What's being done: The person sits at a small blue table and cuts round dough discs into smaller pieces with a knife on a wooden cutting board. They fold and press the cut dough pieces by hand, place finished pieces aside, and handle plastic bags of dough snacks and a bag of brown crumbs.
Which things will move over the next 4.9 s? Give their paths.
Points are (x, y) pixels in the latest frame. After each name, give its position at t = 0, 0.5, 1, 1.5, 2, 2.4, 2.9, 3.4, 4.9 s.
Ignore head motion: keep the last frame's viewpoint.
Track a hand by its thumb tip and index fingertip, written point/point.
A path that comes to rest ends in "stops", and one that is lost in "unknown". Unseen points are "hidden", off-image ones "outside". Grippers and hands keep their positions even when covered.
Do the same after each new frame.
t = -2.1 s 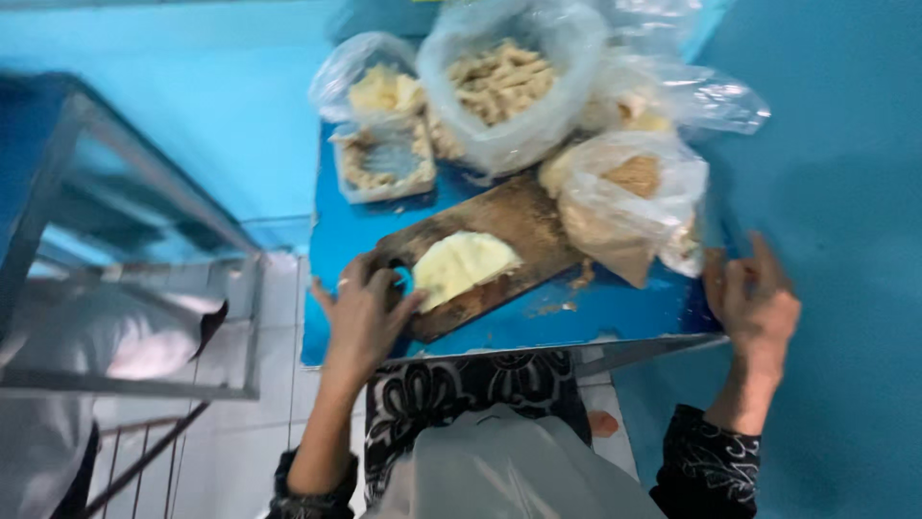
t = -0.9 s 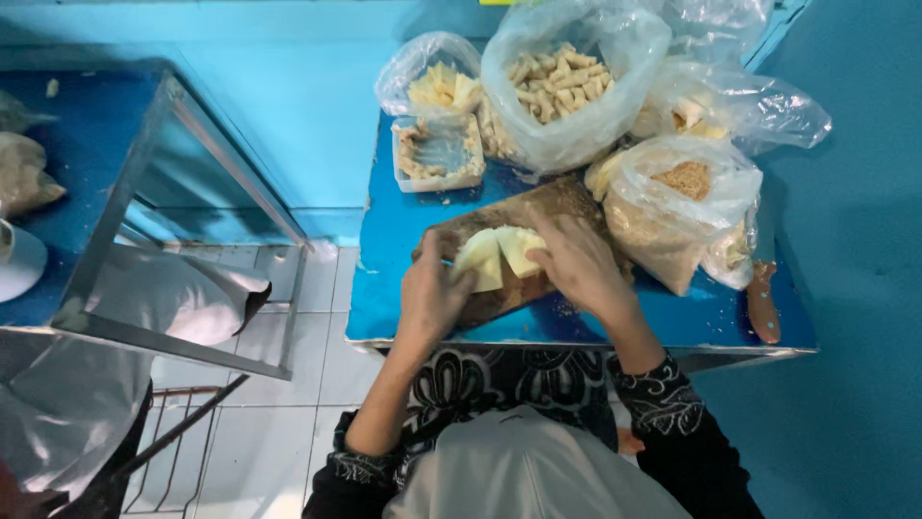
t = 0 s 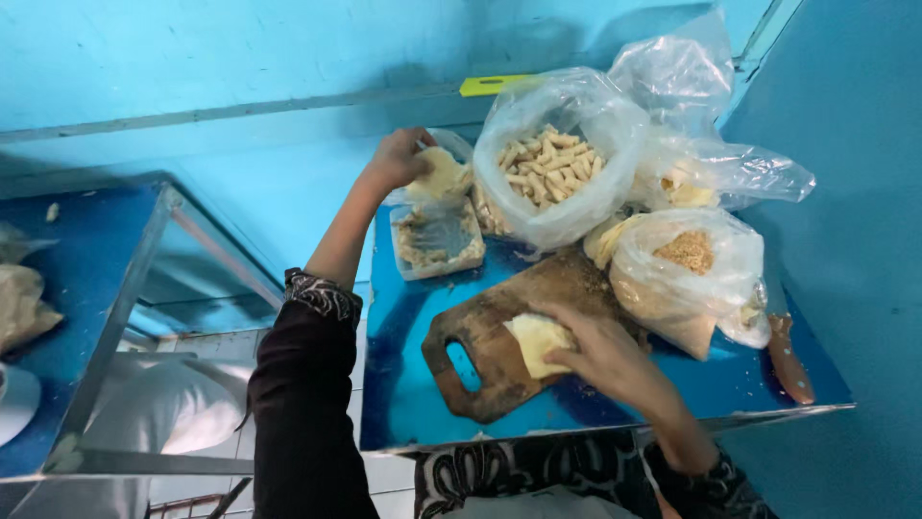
stack of cut dough sheets: (438, 174) (422, 184) stops
stack of cut dough sheets: (540, 343) (542, 314) (613, 366) (663, 375) (640, 389) (574, 381) (449, 400) (415, 385) (415, 385)
thin dough sheet: hidden hidden (539, 342) (539, 342) (539, 342) (539, 342) (539, 342) (522, 374) (512, 365)
left hand: (435, 164)/(437, 141) (394, 164)/(396, 150) (494, 424)/(482, 374) (469, 397)/(472, 355) (458, 414)/(463, 372) (473, 434)/(466, 378) (442, 391)/(429, 344) (500, 362)/(486, 316) (502, 384)/(480, 368)
right hand: (546, 360)/(535, 305) (554, 326)/(547, 293) (606, 387)/(609, 341) (660, 388)/(672, 354) (644, 401)/(640, 382) (565, 383)/(570, 350) (543, 336)/(532, 314) (544, 359)/(536, 341) (527, 335)/(525, 314)

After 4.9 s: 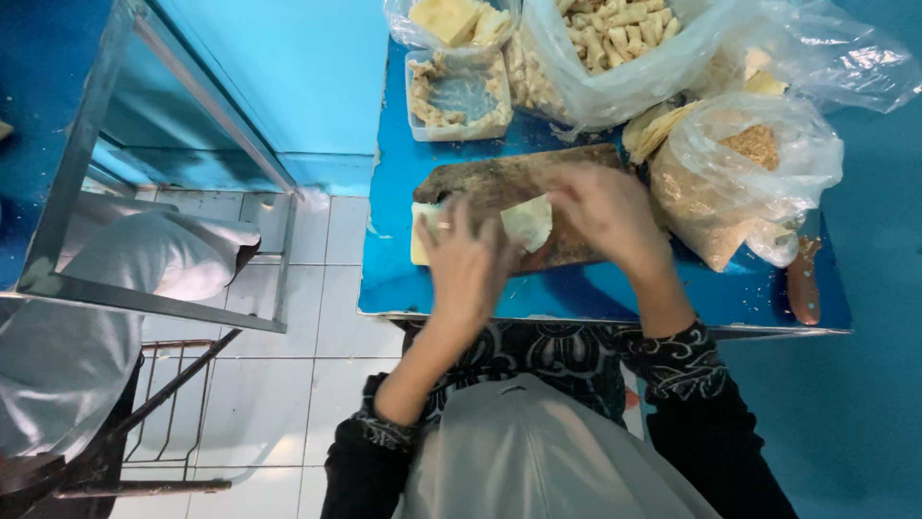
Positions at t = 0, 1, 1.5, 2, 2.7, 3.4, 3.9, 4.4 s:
stack of cut dough sheets: (424, 234) (424, 234) (424, 234) (424, 234) (428, 251) stops
thin dough sheet: (527, 222) (500, 197) (519, 216) (515, 229) stops
thin dough sheet: hidden hidden hidden hidden hidden (443, 257) (465, 254) (552, 202)
left hand: (512, 242)/(492, 223) (493, 187)/(472, 138) (491, 214)/(492, 171) (407, 264)/(397, 252) (400, 222)/(401, 221) (432, 259)/(425, 259) (461, 278)/(455, 263) (422, 269)/(398, 246)
right hand: (548, 195)/(549, 172) (527, 191)/(526, 174) (536, 209)/(536, 195) (441, 263)/(436, 249) (434, 251)/(437, 243) (451, 257)/(444, 243) (471, 266)/(472, 264) (543, 227)/(555, 223)

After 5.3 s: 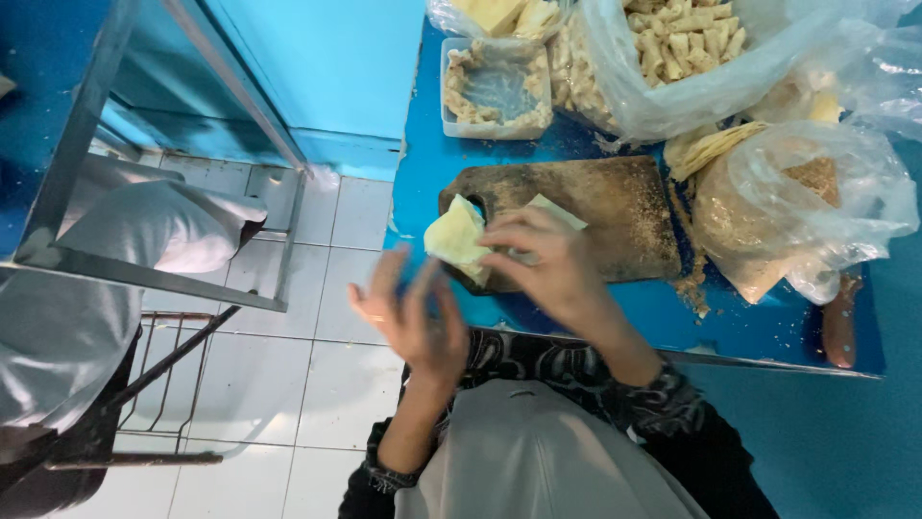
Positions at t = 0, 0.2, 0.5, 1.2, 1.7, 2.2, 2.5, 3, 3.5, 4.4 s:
thin dough sheet: hidden hidden (460, 227) (562, 273) (553, 289) (570, 288) (573, 283) (603, 267) (555, 239) (549, 243)
thin dough sheet: hidden hidden hidden hidden hidden hidden hidden (551, 287) (485, 283) (499, 287)
left hand: (445, 273)/(439, 260) (415, 270)/(406, 257) (448, 263)/(434, 244) (524, 289)/(507, 236) (533, 300)/(549, 289) (572, 303)/(582, 286) (584, 307)/(576, 270) (526, 299)/(519, 269) (465, 288)/(454, 257) (470, 291)/(474, 270)
right hand: (489, 262)/(488, 240) (454, 256)/(457, 238) (477, 243)/(474, 240) (593, 265)/(587, 261) (577, 345)/(581, 328) (596, 303)/(595, 293) (606, 298)/(599, 293) (657, 258)/(641, 251) (543, 270)/(555, 258) (606, 246)/(604, 226)

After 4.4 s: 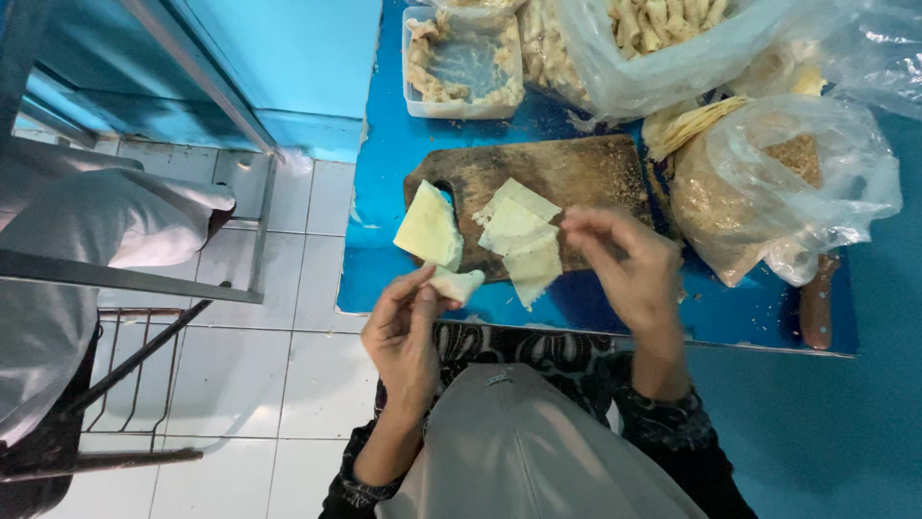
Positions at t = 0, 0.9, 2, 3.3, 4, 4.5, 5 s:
thin dough sheet: (457, 284) (423, 292) (516, 311) (511, 252) (517, 260) (503, 289) hidden
left hand: (426, 290)/(430, 267) (379, 300)/(381, 281) (501, 324)/(474, 257) (487, 276)/(488, 247) (491, 296)/(496, 256) (468, 301)/(473, 275) (465, 256)/(446, 222)
right hand: (566, 239)/(564, 218) (573, 228)/(570, 218) (539, 321)/(531, 286) (531, 259)/(522, 228) (529, 255)/(532, 238) (520, 292)/(520, 277) (483, 214)/(461, 187)

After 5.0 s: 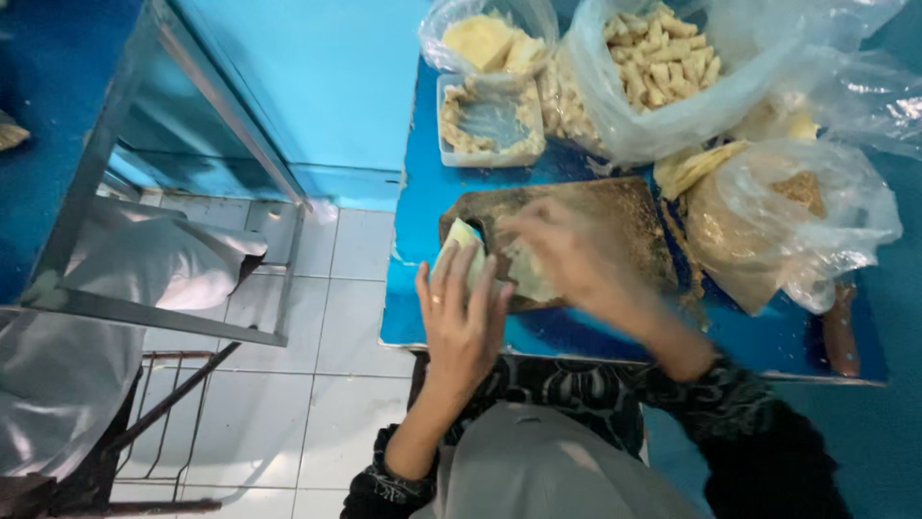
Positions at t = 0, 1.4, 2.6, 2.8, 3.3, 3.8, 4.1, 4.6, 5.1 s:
left hand: (509, 285)/(494, 253) (438, 152)/(431, 156) (446, 151)/(432, 152) (439, 171)/(411, 142) (547, 316)/(532, 288) (544, 314)/(531, 289) (541, 315)/(531, 290) stops
right hand: (526, 246)/(506, 222) (547, 151)/(518, 143) (540, 163)/(538, 164) (599, 215)/(558, 224) (560, 308)/(532, 256) (582, 213)/(529, 196) (560, 188)/(516, 173) (514, 167)/(484, 172) (565, 253)/(527, 244)

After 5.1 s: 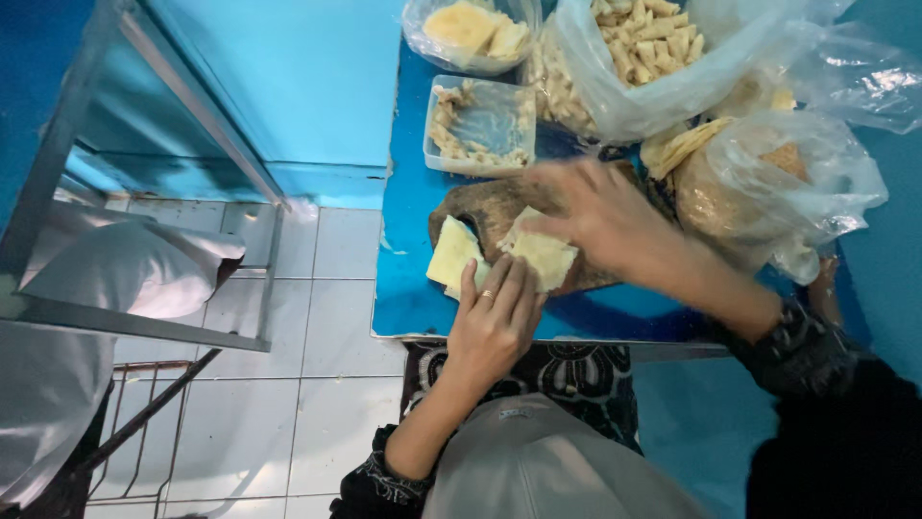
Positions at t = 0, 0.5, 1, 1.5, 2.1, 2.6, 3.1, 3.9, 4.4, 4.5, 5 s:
plastic bag of brown crumbs: (775, 185) (775, 185) (819, 187) (818, 208) (774, 197) (714, 198) (712, 195) (725, 195) (745, 202) (751, 205) (764, 205)
knife with wooden handle: (824, 268) (824, 268) (824, 268) (824, 268) (824, 268) (824, 268) (855, 252) (857, 240) (870, 242) (877, 243) outside
small crumpled plastic bag: (797, 259) (797, 259) (797, 259) (797, 259) (797, 259) (797, 259) (797, 259) (828, 221) (850, 224) (855, 226) (899, 239)
left hand: (537, 296)/(527, 269) (544, 302)/(535, 275) (571, 308)/(556, 272) (577, 301)/(573, 279) (712, 184)/(688, 153) (674, 176)/(675, 160) (677, 175)/(672, 160) (686, 179)/(693, 167) (698, 186)/(706, 178) (708, 190)/(710, 176) (713, 201)/(691, 150)
right hand: (564, 230)/(525, 222) (594, 221)/(546, 193) (822, 263)/(814, 193) (804, 234)/(813, 205) (757, 273)/(867, 228) (863, 292)/outside (881, 300)/outside (831, 288)/outside (830, 295)/outside (832, 298)/outside (772, 319)/(764, 291)

